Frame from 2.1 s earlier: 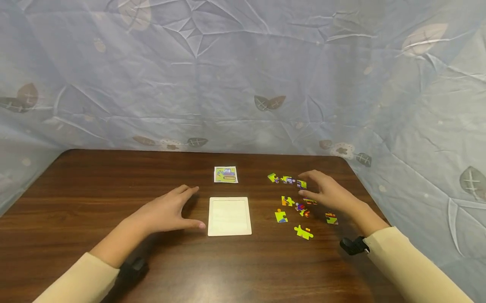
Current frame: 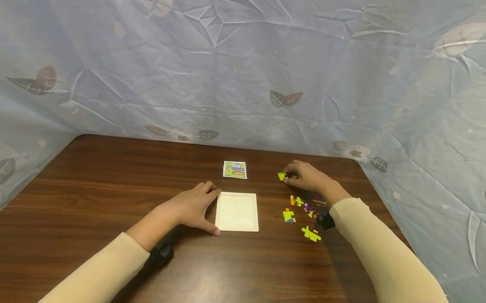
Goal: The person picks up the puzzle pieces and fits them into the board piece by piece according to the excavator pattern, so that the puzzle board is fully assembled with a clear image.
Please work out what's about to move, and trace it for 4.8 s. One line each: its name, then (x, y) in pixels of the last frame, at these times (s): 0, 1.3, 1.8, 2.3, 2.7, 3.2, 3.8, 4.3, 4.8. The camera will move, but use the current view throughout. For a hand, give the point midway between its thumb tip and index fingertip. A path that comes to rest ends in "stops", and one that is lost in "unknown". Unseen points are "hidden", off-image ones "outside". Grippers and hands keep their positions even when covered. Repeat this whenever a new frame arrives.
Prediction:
green corner puzzle piece with excavator arm: (283, 176) (233, 197) (226, 200) stops
right hand: (283, 177) (236, 198) (229, 203) (227, 202) (227, 204) (227, 203) (231, 198) (278, 181) (300, 179)

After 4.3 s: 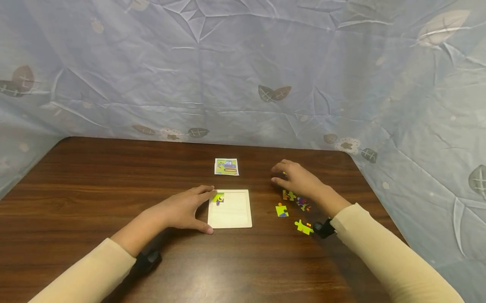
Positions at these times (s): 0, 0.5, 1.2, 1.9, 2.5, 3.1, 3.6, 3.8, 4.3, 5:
green edge puzzle piece with cab window: (289, 174) (289, 173) (289, 173) (288, 174) (254, 186) (229, 196) stops
right hand: (270, 177) (292, 174) (291, 174) (291, 176) (257, 188) (236, 197) (232, 198) (232, 198) (231, 198) (227, 201)

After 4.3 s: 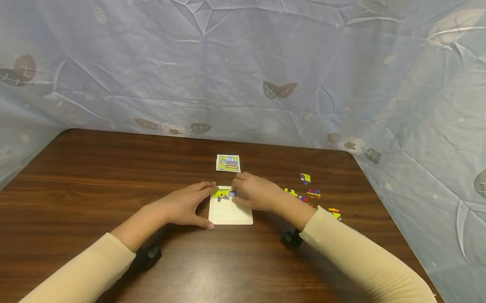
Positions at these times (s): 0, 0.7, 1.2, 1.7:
right hand: (233, 195) (228, 198) (230, 199) (243, 192)

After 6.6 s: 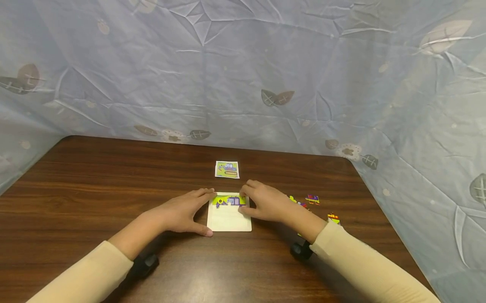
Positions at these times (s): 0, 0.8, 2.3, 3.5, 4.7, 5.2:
green puzzle piece with orange bucket: (292, 198) hidden (290, 199) (289, 200) (240, 208) (222, 210)
right hand: (240, 204) (239, 206) (292, 201) (291, 202) (244, 209) (226, 212)

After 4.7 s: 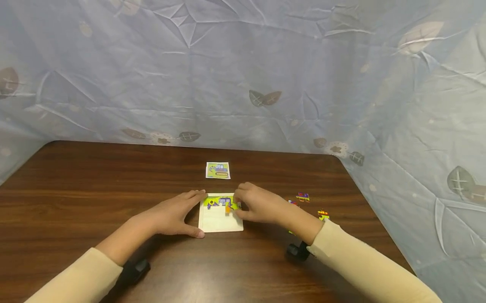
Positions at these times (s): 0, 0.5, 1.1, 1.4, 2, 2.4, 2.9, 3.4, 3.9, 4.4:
green puzzle piece with orange bucket: (231, 208) (213, 211) stops
right hand: (235, 209) (217, 213) (213, 214) (212, 213) (210, 213) (211, 213) (212, 213) (211, 213) (211, 213) (222, 208)

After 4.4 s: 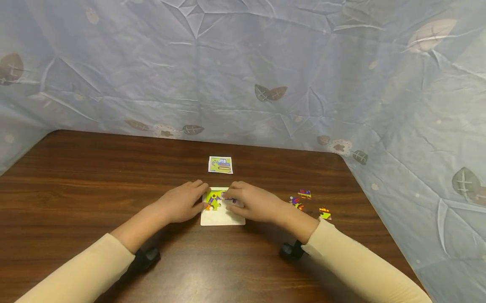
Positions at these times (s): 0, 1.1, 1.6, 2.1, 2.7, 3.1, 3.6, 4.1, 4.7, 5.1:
purple, red and yellow center puzzle piece: hidden (297, 203) (297, 203) (297, 204) (297, 205) (288, 202) (261, 201) (239, 204) (226, 202) (224, 202)
right hand: (224, 203) (305, 205) (299, 204) (297, 205) (298, 208) (289, 205) (263, 205) (241, 207) (228, 205) (225, 207)

